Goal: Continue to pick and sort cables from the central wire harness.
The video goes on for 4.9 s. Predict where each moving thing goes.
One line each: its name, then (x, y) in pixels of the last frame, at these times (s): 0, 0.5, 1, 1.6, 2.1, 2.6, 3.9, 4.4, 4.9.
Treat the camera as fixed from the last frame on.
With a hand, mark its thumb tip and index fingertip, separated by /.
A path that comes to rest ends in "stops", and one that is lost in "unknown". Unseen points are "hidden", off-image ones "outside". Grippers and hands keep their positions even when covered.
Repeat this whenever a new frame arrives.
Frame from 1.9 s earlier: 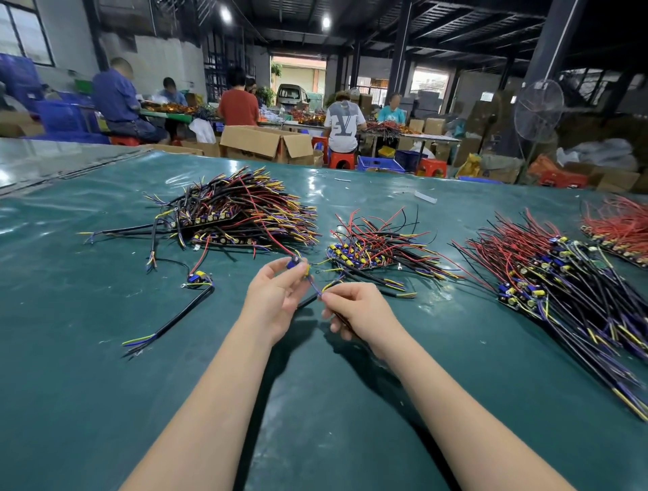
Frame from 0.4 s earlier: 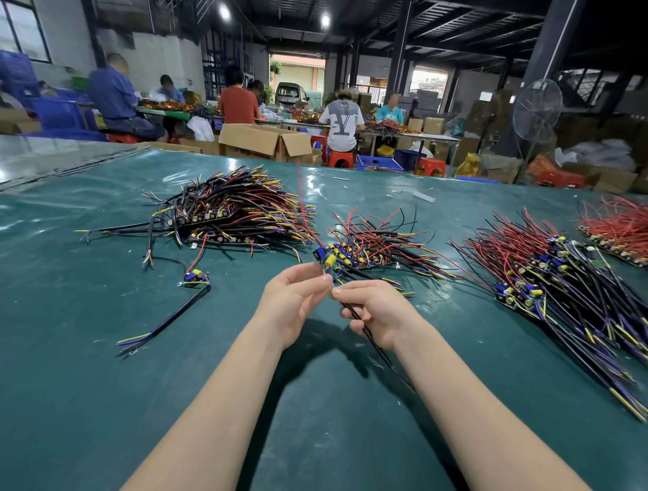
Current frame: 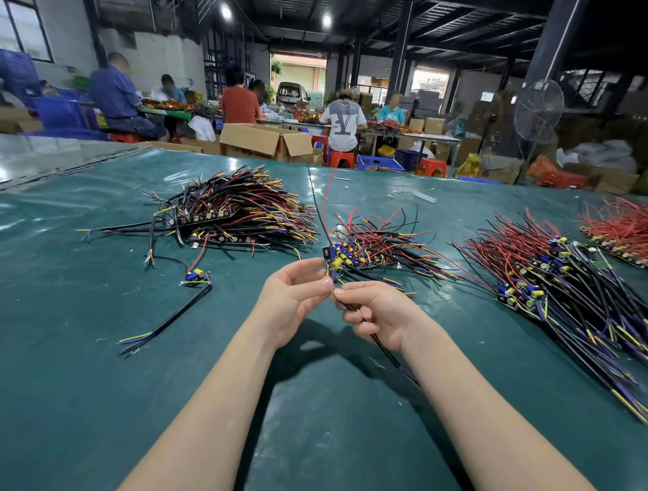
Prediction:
wired circuit board with black cable and red leads: (332, 257) (331, 264) (338, 260) (325, 261) (321, 265) (322, 265) (315, 270) (315, 272) (311, 254)
left hand: (330, 284)/(325, 262) (328, 288)/(322, 268) (324, 300)/(322, 294) (325, 283)/(319, 286) (321, 288)/(320, 289) (321, 283)/(317, 285) (317, 267)/(319, 268) (314, 267)/(325, 271) (319, 267)/(304, 252)
right hand: (330, 298)/(334, 297) (334, 301)/(337, 298) (338, 298)/(342, 297) (332, 299)/(337, 301) (331, 301)/(338, 303) (328, 305)/(335, 304) (335, 286)/(347, 294) (327, 280)/(332, 290) (326, 281)/(321, 293)

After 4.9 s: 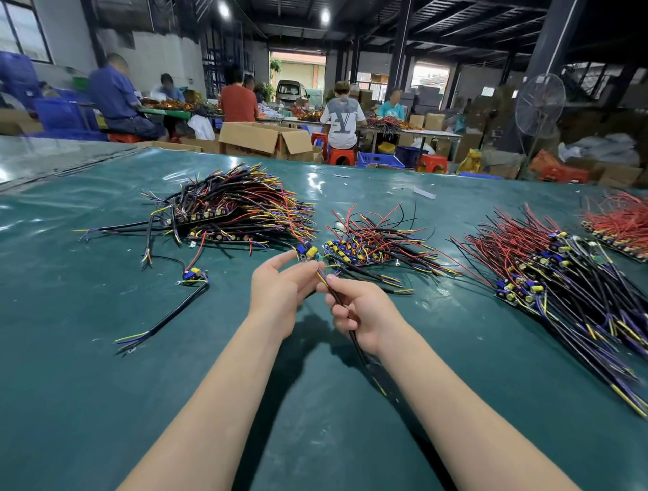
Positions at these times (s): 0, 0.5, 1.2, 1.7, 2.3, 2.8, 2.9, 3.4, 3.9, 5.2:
wired circuit board with black cable and red leads: (308, 251) (284, 250) (227, 258) (214, 257) (213, 257) (225, 256) (223, 255) (212, 250) (204, 253) (213, 249)
left hand: (316, 264)/(300, 249) (290, 260)/(267, 242) (239, 264)/(211, 261) (229, 262)/(200, 259) (226, 263)/(196, 265) (237, 264)/(206, 267) (235, 263)/(204, 266) (224, 259)/(193, 262) stops
right hand: (323, 278)/(318, 290) (309, 295)/(305, 305) (296, 296)/(302, 322) (310, 307)/(308, 317) (307, 316)/(314, 319) (291, 304)/(303, 318) (284, 315)/(295, 320) (285, 310)/(307, 331) (297, 302)/(303, 325) (274, 327)/(274, 341)

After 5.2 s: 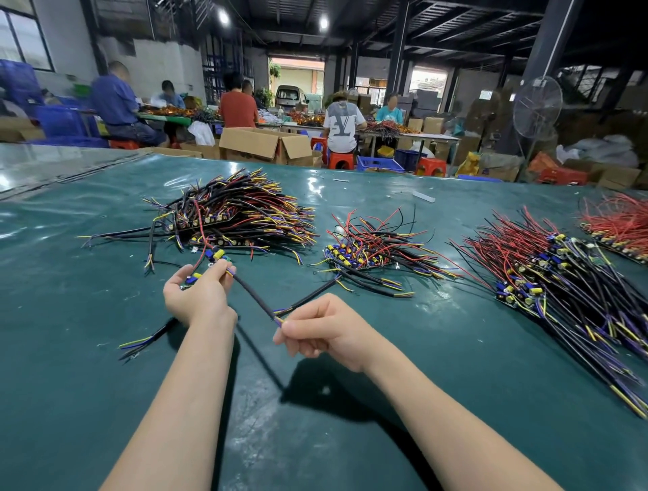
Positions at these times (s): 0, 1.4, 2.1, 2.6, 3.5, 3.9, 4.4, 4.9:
wired circuit board with black cable and red leads: (215, 255) (291, 259) (235, 261) (232, 264) (228, 254) (223, 261) (219, 263) (218, 256)
left hand: (224, 262)/(192, 266) (305, 270)/(286, 262) (253, 265)/(245, 269) (254, 268)/(249, 271) (248, 259)/(241, 263) (242, 265)/(230, 269) (240, 267)/(223, 272) (240, 261)/(232, 265)
right hand: (276, 331)/(276, 345) (337, 277)/(334, 297) (341, 291)/(338, 304) (344, 295)/(342, 303) (326, 308)/(322, 321) (323, 313)/(328, 324) (317, 310)/(340, 329) (337, 289)/(352, 340)

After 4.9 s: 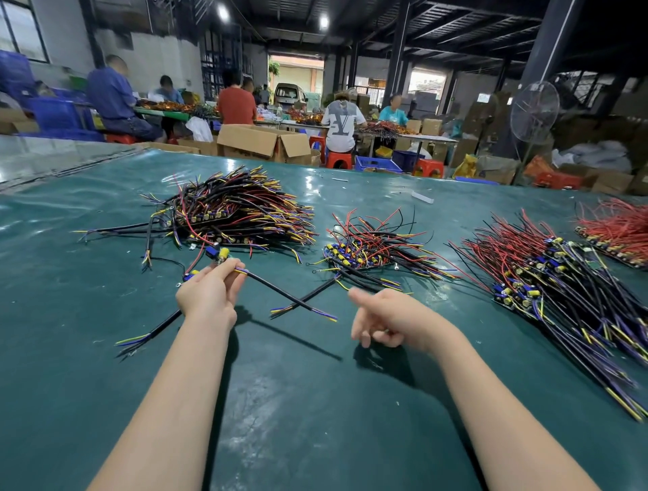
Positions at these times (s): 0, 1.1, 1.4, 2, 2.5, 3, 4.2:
wired circuit board with black cable and red leads: (218, 253) (350, 296) (345, 291) (348, 288) (347, 288) (348, 293) (324, 300)
left hand: (239, 258)/(231, 262) (338, 311)/(336, 303) (332, 303)/(332, 298) (332, 288)/(331, 283) (334, 293)/(338, 292) (342, 292)/(336, 295) (331, 296)/(328, 295)
right hand: (337, 288)/(352, 339) (353, 281)/(357, 282) (359, 275)/(368, 276) (361, 280)/(368, 283) (362, 272)/(368, 275) (361, 276)/(367, 278) (333, 295)/(339, 291)

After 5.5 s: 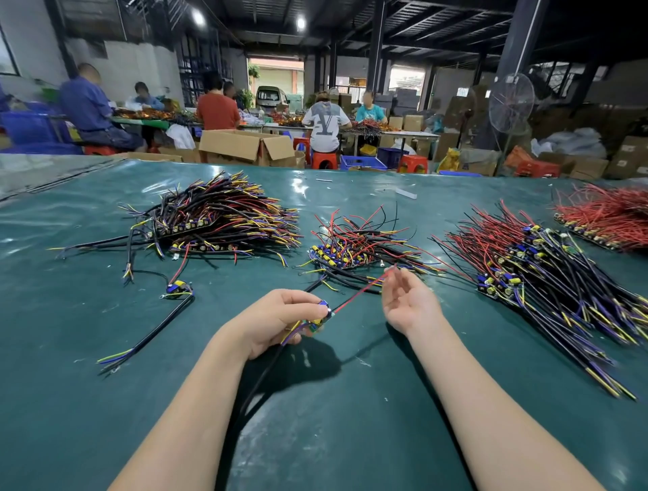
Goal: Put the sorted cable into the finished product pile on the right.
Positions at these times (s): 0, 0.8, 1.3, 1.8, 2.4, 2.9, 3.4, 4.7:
wired circuit board with black cable and red leads: (320, 314) (330, 277) (434, 261) (503, 270) (497, 279) stops
wired circuit board with black cable and red leads: (178, 290) (178, 290) (178, 290) (178, 290) (178, 290) (178, 290) (257, 288) (327, 304)
black cable with yellow and purple wire tips: (312, 286) hidden hidden hidden (305, 292) (322, 297) (312, 289) (312, 289)
left hand: (332, 314)/(328, 314) (323, 274)/(328, 282) (320, 273)/(333, 285) (326, 278)/(334, 288) (283, 301)/(284, 297) (324, 309)/(303, 322) (259, 288)/(266, 279) (331, 294)/(324, 291)
right hand: (395, 268)/(391, 271) (327, 280)/(327, 267) (440, 263)/(435, 258) (494, 273)/(502, 262) (350, 299)/(349, 286) (356, 294)/(353, 291) (363, 287)/(353, 289) (327, 282)/(325, 282)

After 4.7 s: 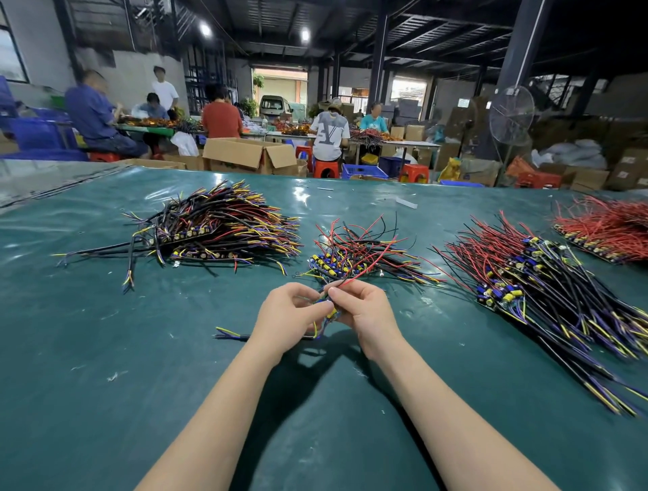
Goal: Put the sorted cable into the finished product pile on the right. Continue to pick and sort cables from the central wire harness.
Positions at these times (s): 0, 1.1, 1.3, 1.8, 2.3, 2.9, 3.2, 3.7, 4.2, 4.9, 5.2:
wired circuit board with black cable and red leads: (324, 315) (314, 325) (314, 326) (310, 322) (303, 312) (303, 344) (307, 344) (306, 349) (305, 356) (310, 350) (312, 346)
left hand: (329, 304)/(322, 300) (317, 306)/(319, 310) (319, 310)/(316, 311) (322, 320)/(316, 317) (315, 312)/(317, 319) (320, 330)/(318, 335) (323, 330)/(319, 331) (329, 329)/(337, 334) (333, 338)/(330, 350) (322, 334)/(332, 332) (323, 325)/(317, 310)
right hand: (325, 292)/(322, 292) (318, 300)/(322, 302) (316, 298)/(317, 298) (319, 299)/(322, 307) (317, 304)/(318, 308) (332, 299)/(333, 300) (347, 288)/(352, 283) (349, 286)/(349, 282) (356, 281)/(360, 275) (369, 274)/(360, 287) (329, 311)/(335, 308)

